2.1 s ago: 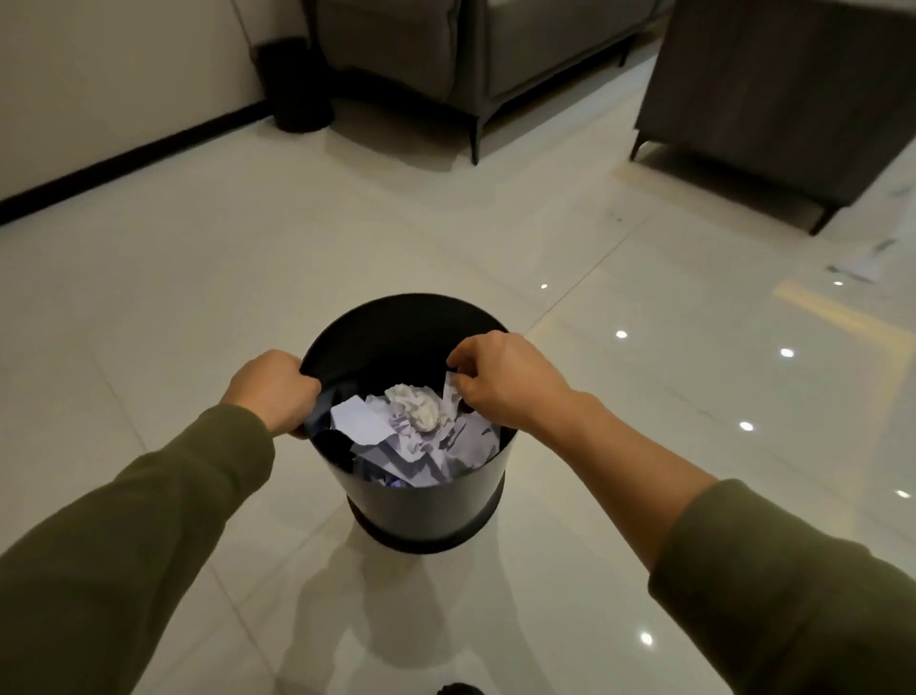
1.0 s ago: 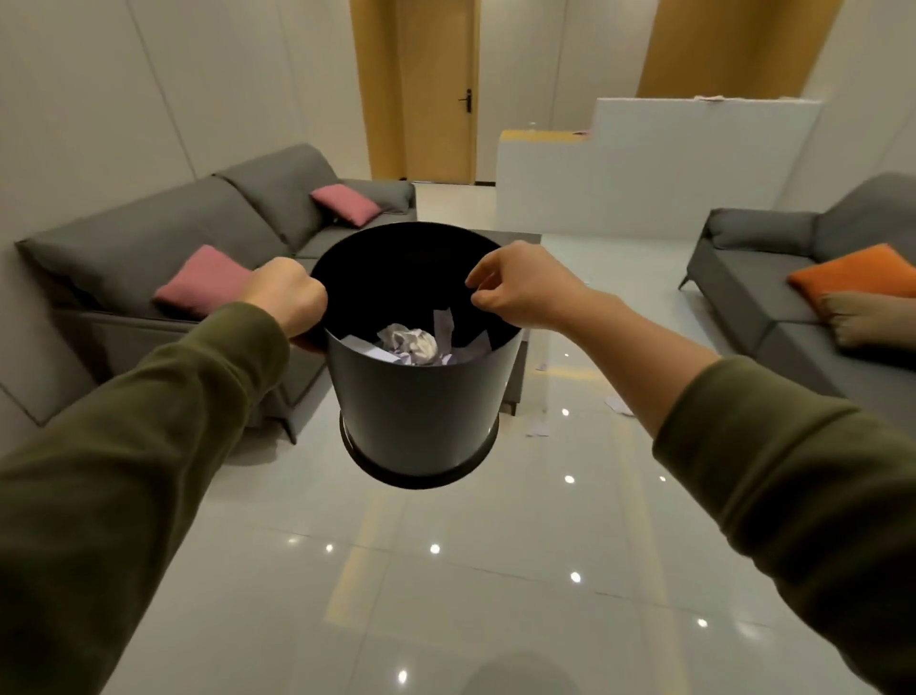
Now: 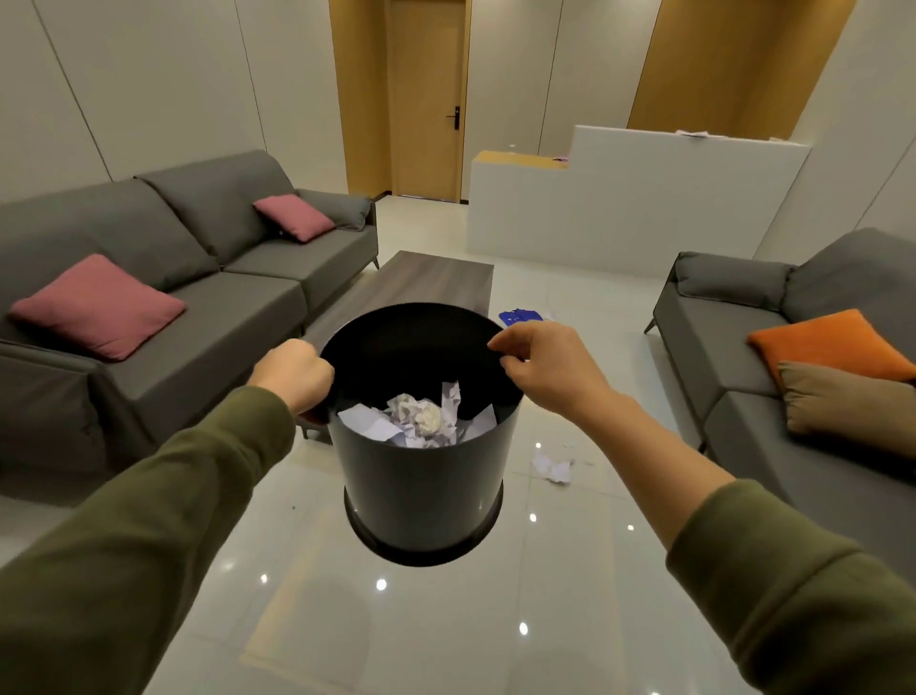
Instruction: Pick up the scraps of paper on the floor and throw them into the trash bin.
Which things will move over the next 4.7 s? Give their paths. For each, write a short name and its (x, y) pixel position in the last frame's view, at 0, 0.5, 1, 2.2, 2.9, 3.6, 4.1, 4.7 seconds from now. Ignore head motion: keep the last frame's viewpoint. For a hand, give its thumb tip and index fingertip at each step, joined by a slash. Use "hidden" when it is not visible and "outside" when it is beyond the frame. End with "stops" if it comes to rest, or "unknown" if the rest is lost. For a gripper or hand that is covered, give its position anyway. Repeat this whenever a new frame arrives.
black and steel trash bin: (422, 433) (412, 471) (397, 535) (390, 650) (383, 672) stops
triangular white paper scrap: hidden hidden hidden hidden (450, 489) (450, 489) (449, 476) (509, 462)
left hand: (316, 373)/(320, 385) (376, 414)/(379, 417) (412, 475)/(405, 483) (442, 625)/(440, 615) (430, 537)/(415, 543) (464, 483)/(447, 480) (459, 475)/(444, 473) (520, 465)/(518, 463)
right hand: (509, 355)/(487, 341) (535, 365)/(527, 364) (538, 366)/(533, 365) (456, 503)/(451, 504) (452, 476)/(447, 476) (502, 443)/(499, 441) (507, 455)/(505, 453) (535, 461)/(533, 459)

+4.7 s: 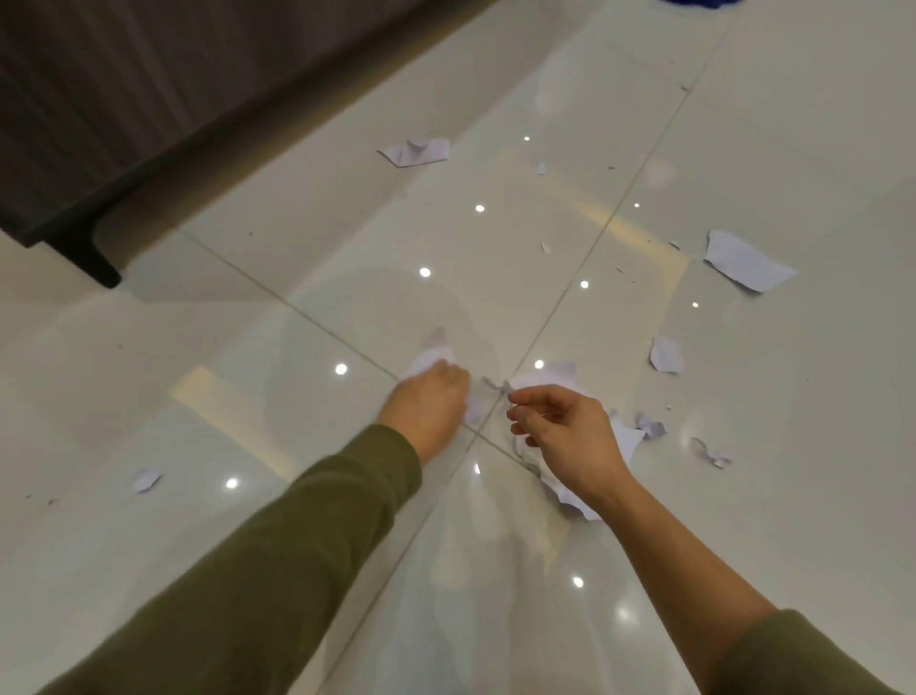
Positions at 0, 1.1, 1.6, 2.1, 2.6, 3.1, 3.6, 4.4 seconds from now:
bunch of torn white paper: (580, 451) (580, 451) (580, 451) (580, 451) (580, 451) (580, 451) (580, 451) (597, 465)
triangular white paper scrap: (432, 358) (94, 497) (542, 410) (580, 273) (375, 108) (448, 178) (555, 307) (592, 357)
left hand: (462, 387)/(462, 373) (94, 517)/(128, 525) (530, 437)/(531, 443) (562, 274)/(561, 285) (369, 119)/(361, 121) (470, 199)/(469, 174) (583, 343)/(597, 319) (566, 485)/(611, 366)
right hand: (516, 410)/(507, 401) (418, 395)/(450, 344) (638, 495)/(665, 443) (674, 367)/(703, 339) (652, 297)/(668, 273) (591, 295)/(606, 272) (693, 375)/(715, 359) (635, 486)/(688, 460)

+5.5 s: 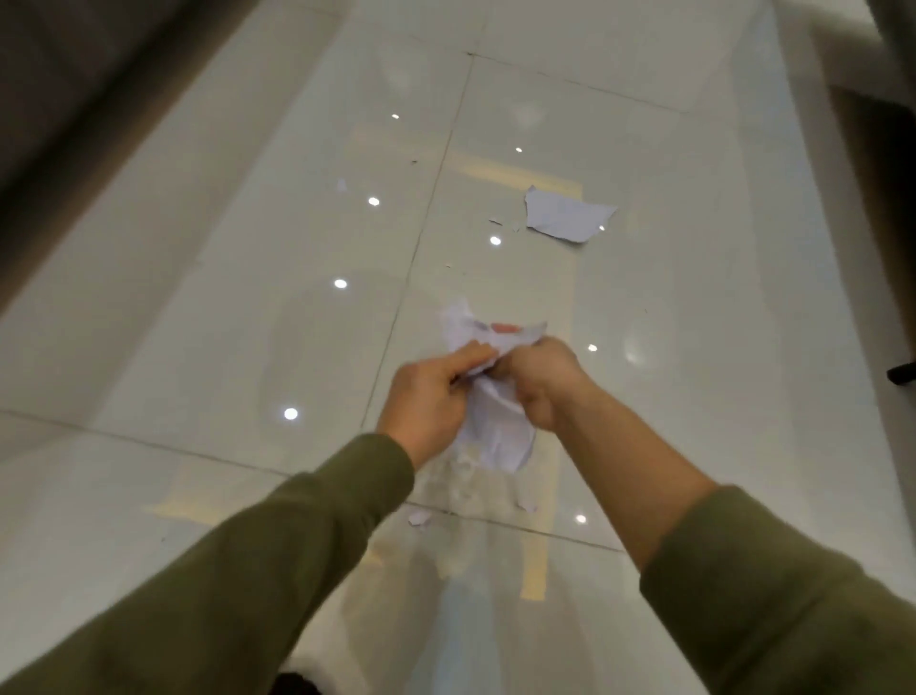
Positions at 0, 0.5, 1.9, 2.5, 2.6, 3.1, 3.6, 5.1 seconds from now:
bunch of torn white paper: (491, 394) (282, 211) hidden hidden hidden hidden hidden hidden
left hand: (467, 375)/(487, 347) (174, 159)/(229, 51) unknown
right hand: (476, 353)/(477, 333) (205, 112)/(143, 41) unknown

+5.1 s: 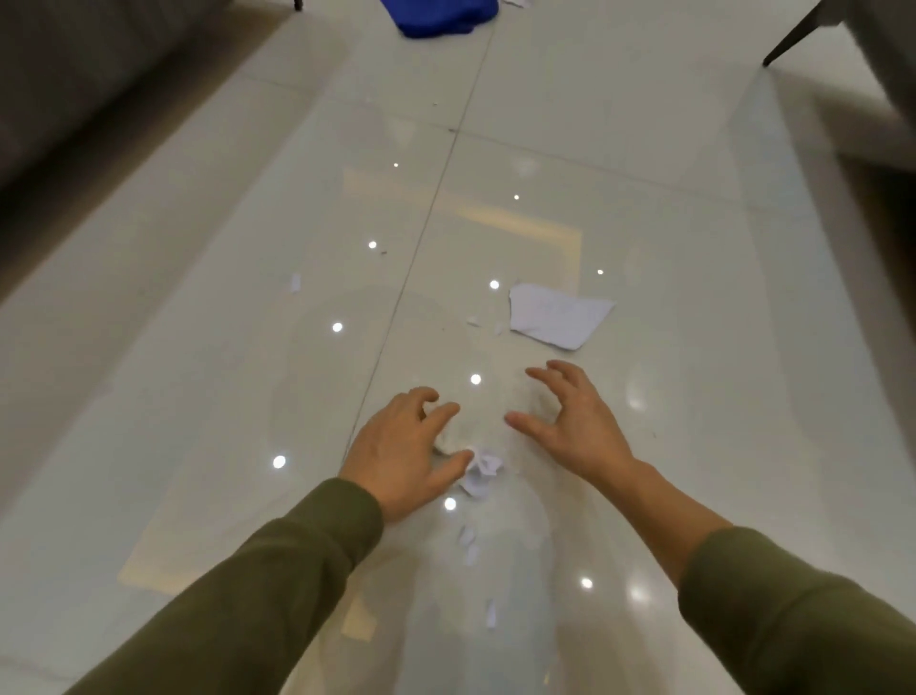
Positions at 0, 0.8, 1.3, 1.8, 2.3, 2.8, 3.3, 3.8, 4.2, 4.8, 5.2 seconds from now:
flat torn piece of white paper: (557, 317) (514, 293) (405, 254) (358, 251) (275, 326) (297, 450) (102, 380) (415, 427) (485, 544) (510, 510) (456, 339)
left hand: (471, 446)/(459, 393) (401, 405)/(395, 379) (339, 435)/(335, 406) (243, 393)/(226, 349) (217, 405)/(199, 370) (289, 507)/(288, 446) (92, 431)/(98, 418) (376, 470)/(407, 421) (460, 554)/(465, 475) (514, 541)/(520, 481) (482, 387)/(474, 286)
right hand: (508, 411)/(527, 367) (514, 293)/(506, 303) (413, 252)/(417, 253) (352, 252)/(360, 260) (285, 345)/(278, 346) (295, 491)/(273, 478) (351, 418)/(340, 384) (497, 556)/(533, 432) (507, 629)/(575, 486) (500, 533)/(509, 501) (457, 373)/(459, 309)

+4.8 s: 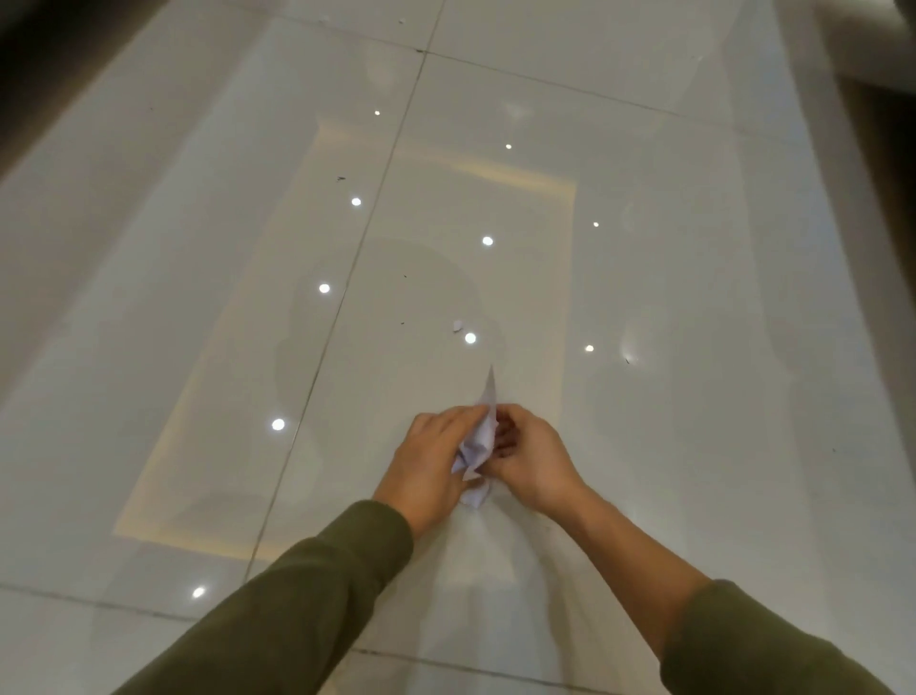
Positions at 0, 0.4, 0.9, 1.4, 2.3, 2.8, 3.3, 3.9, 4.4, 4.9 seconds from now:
flat torn piece of white paper: (478, 434) (390, 232) hidden hidden hidden hidden hidden hidden hidden hidden
small white paper scrap: hidden (476, 407) (476, 407) (476, 407) (476, 407) (476, 407) (476, 407) (487, 466) (482, 469) (467, 377)
left hand: (482, 463)/(488, 406) (421, 284)/(406, 172) unknown
right hand: (469, 456)/(476, 425) (394, 270)/(394, 201) unknown

